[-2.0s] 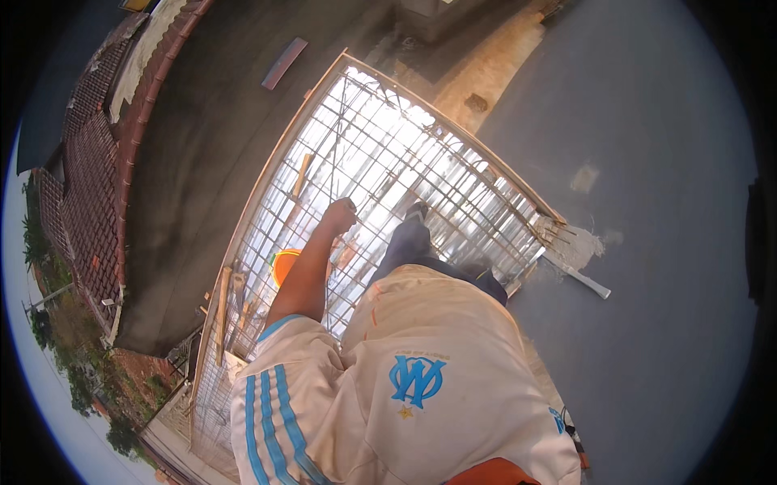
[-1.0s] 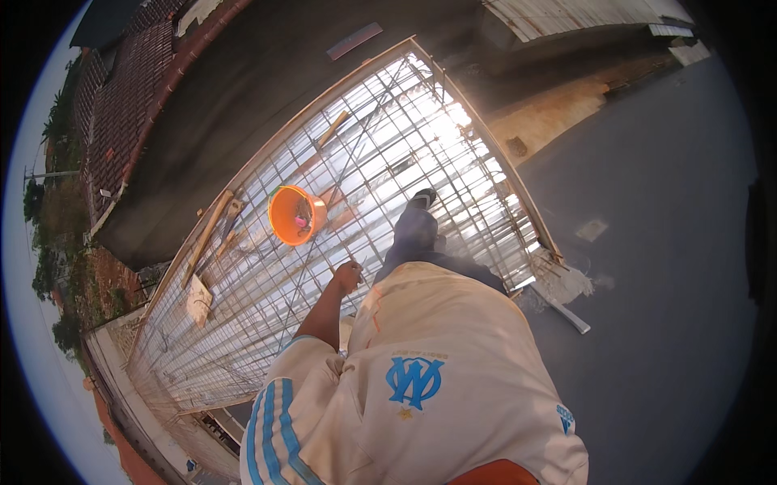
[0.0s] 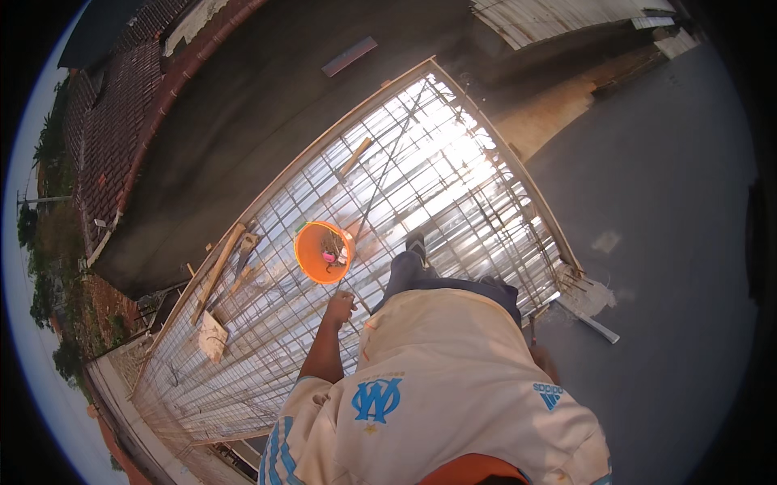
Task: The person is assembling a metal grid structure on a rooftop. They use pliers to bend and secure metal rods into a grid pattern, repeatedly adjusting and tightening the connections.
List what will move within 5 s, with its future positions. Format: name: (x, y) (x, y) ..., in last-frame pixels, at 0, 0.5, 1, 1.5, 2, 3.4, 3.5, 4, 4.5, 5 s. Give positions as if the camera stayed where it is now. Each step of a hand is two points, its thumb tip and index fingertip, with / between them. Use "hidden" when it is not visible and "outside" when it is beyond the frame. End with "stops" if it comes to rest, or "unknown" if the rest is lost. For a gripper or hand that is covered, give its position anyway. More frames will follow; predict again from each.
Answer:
pliers with black and orange handles: (532, 332) (527, 312) (521, 290) (526, 257) (491, 245) (474, 257) (465, 253) (464, 253) (477, 261) (476, 279)
left hand: (352, 296)/(353, 297) (339, 240)/(343, 245) (355, 238)/(354, 244) (387, 208)/(378, 215) (392, 176)/(386, 177) (393, 144)/(391, 151) (389, 138)/(388, 144) (403, 144)/(397, 148) (472, 181)/(466, 181) (496, 223)/(491, 220)
right hand: (531, 339)/(529, 348) (509, 340)/(508, 350) (515, 310)/(517, 318) (515, 283)/(519, 284) (476, 269)/(481, 270) (453, 278)/(448, 278) (440, 273)/(433, 273) (441, 278)/(433, 274) (440, 282)/(440, 271) (459, 274)/(459, 268)

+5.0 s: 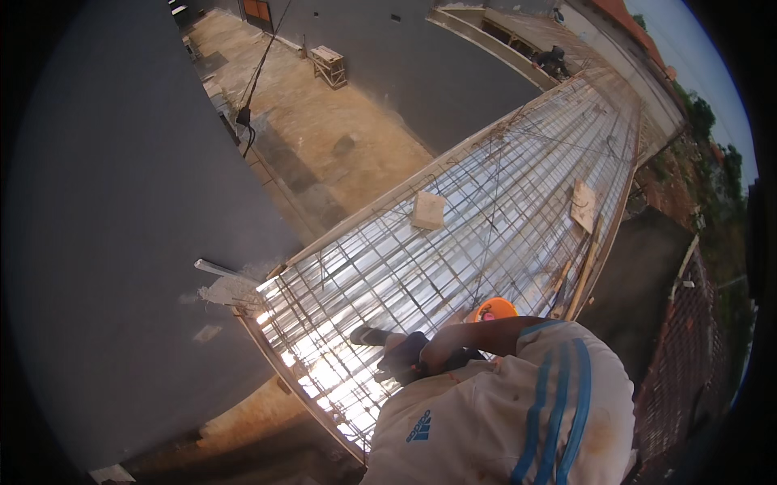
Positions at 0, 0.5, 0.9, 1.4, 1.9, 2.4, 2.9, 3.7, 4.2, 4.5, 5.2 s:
pliers with black and orange handles: (395, 372) (392, 381) (402, 393) (411, 403) (406, 411) (399, 407) (379, 379) (347, 384) (361, 391) (355, 397) (355, 397)
left hand: (365, 400)/(368, 399) (366, 410)/(368, 409) (369, 416)/(371, 415) (377, 430)/(379, 427) (435, 471)/(432, 464) (444, 462)/(445, 456) (453, 430)/(458, 423) (374, 453)/(380, 449) (355, 417)/(366, 414) (343, 427)/(348, 421) (346, 439)/(350, 436)
right hand: (415, 381)/(409, 378) (411, 389)/(407, 384) (409, 395)/(407, 389) (421, 404)/(421, 397) (441, 403)/(440, 393) (424, 396)/(424, 386) (395, 359)/(398, 347) (349, 364)/(345, 363) (357, 377)/(355, 377) (340, 417)/(335, 415) (336, 429)/(337, 427)

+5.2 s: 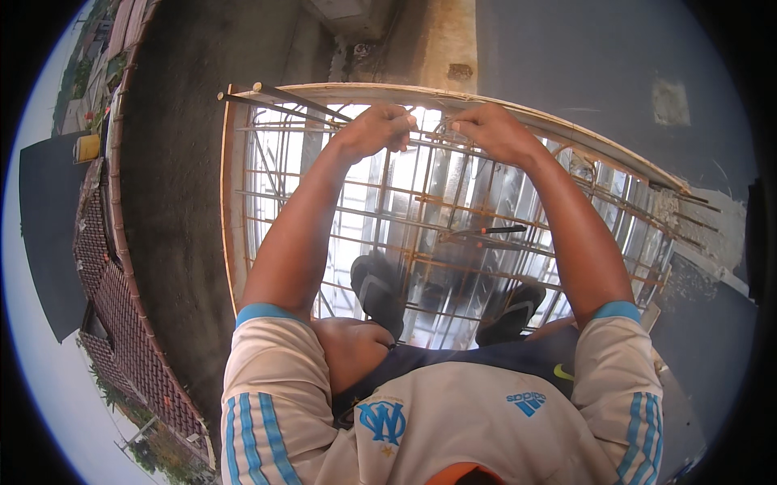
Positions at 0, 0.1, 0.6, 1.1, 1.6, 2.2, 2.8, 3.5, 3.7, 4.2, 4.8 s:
thin tie wire: (431, 118) (435, 113) (450, 78) (444, 117) (437, 98) (428, 100) (419, 191) (415, 143) (438, 161) (396, 184) (398, 184)
left hand: (416, 117)/(411, 130) (413, 119)/(409, 133) (393, 94)/(399, 108) (422, 104)/(415, 115) (428, 92)/(416, 106) (417, 100)/(407, 115) (411, 180)/(403, 185) (355, 172)/(354, 182) (363, 170)/(360, 179) (381, 170)/(376, 181) (384, 166)/(379, 178)
right hand: (463, 125)/(459, 128) (466, 120)/(463, 122) (473, 88)/(475, 83) (481, 117)/(491, 84) (449, 104)/(461, 109) (437, 113)/(435, 122) (429, 200)/(427, 201) (475, 107)/(461, 117) (497, 120)/(493, 121) (422, 179)/(419, 179) (425, 177)/(428, 179)

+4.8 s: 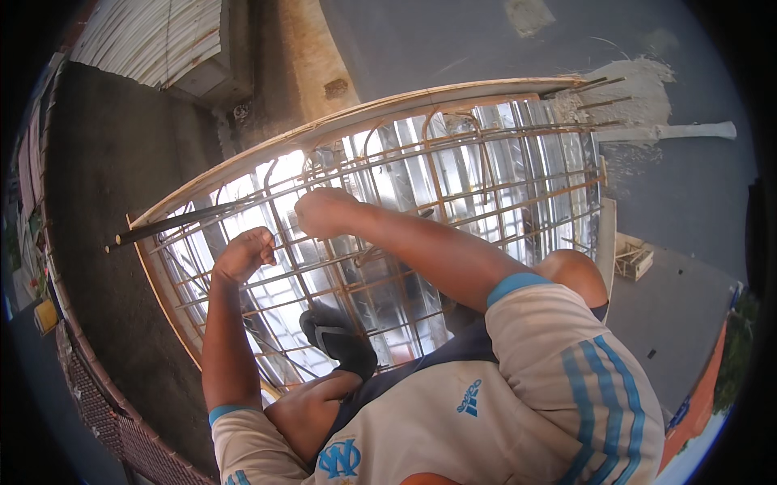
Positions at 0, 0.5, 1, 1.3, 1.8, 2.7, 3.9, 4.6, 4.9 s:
thin tie wire: (289, 241) (294, 239) (313, 230) (306, 219) (311, 201) (303, 197) (308, 210) (311, 186) (313, 186)
left hand: (269, 232)/(271, 245) (278, 229)/(279, 240) (303, 232)/(300, 238) (289, 226)/(289, 227) (304, 203)/(308, 205) (282, 193)/(292, 197) (281, 211)/(287, 212) (293, 192)/(291, 184) (301, 188)/(303, 184)
right hand: (307, 223)/(313, 221) (308, 230)/(307, 229) (326, 222)/(329, 227) (320, 224)/(325, 227) (325, 205)/(318, 200) (322, 200)/(319, 191) (329, 206)/(340, 202) (330, 200)/(329, 187) (330, 202)/(324, 190)

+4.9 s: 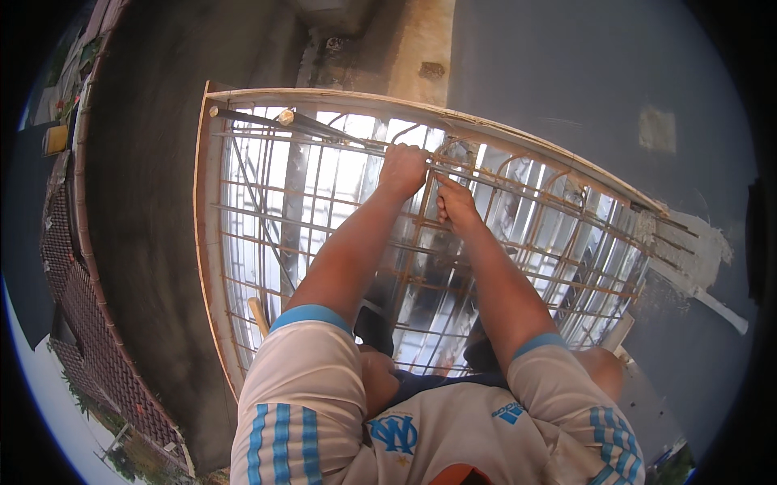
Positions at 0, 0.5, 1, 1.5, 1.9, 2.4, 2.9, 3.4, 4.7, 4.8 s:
pliers with black and orange handles: (463, 268) (463, 268) (463, 268) (463, 268) (463, 268) (463, 268) (463, 268) (472, 266) (453, 171) (455, 174)
thin tie wire: (432, 169) (438, 175) (443, 173) (443, 156) (449, 152) (440, 176) (463, 203) (468, 176) (473, 197) (475, 198)
left hand: (422, 164)/(425, 162) (437, 163)/(432, 163) (436, 169)/(436, 164) (436, 171)/(437, 168) (436, 170)/(437, 165) (436, 167)/(438, 164) (435, 162)/(436, 153) (458, 145)/(463, 135) (462, 206)/(460, 210) (460, 206)/(457, 209)
right hand: (440, 193)/(435, 177) (441, 191)/(437, 184) (450, 186)/(453, 197) (448, 154)/(449, 160) (458, 157)/(465, 161) (439, 193)/(446, 199) (474, 254)/(482, 237) (492, 261)/(489, 254) (507, 167)/(500, 165) (507, 167)/(504, 166)

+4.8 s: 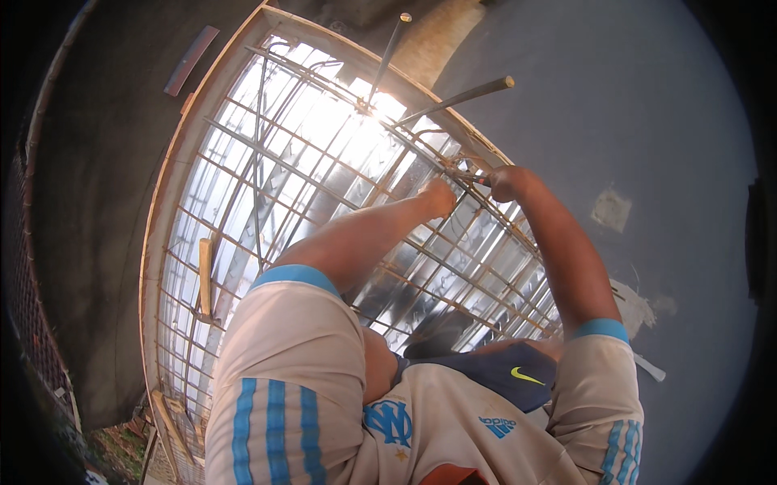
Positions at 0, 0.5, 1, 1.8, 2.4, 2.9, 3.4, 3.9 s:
pliers with black and orange handles: (476, 179) (469, 177) (486, 200) (461, 176) (468, 185) (483, 201) (481, 187) hidden
thin tie wire: (459, 209) (453, 218) (462, 174) (442, 162) (455, 164) (464, 170) hidden hidden
left hand: (444, 211)/(441, 213) (444, 215)/(441, 210) (460, 194)/(458, 169) (433, 159)/(439, 150) (441, 177)/(453, 152) (453, 183)/(460, 150) (481, 202)/(475, 186) (485, 187)/(488, 176)
right hand: (503, 191)/(497, 190) (497, 189)/(490, 185) (483, 209)/(488, 212) (485, 205)/(485, 199) (486, 211)/(489, 217) (485, 215)/(486, 220) (484, 207)/(488, 202) (489, 189)/(489, 179)

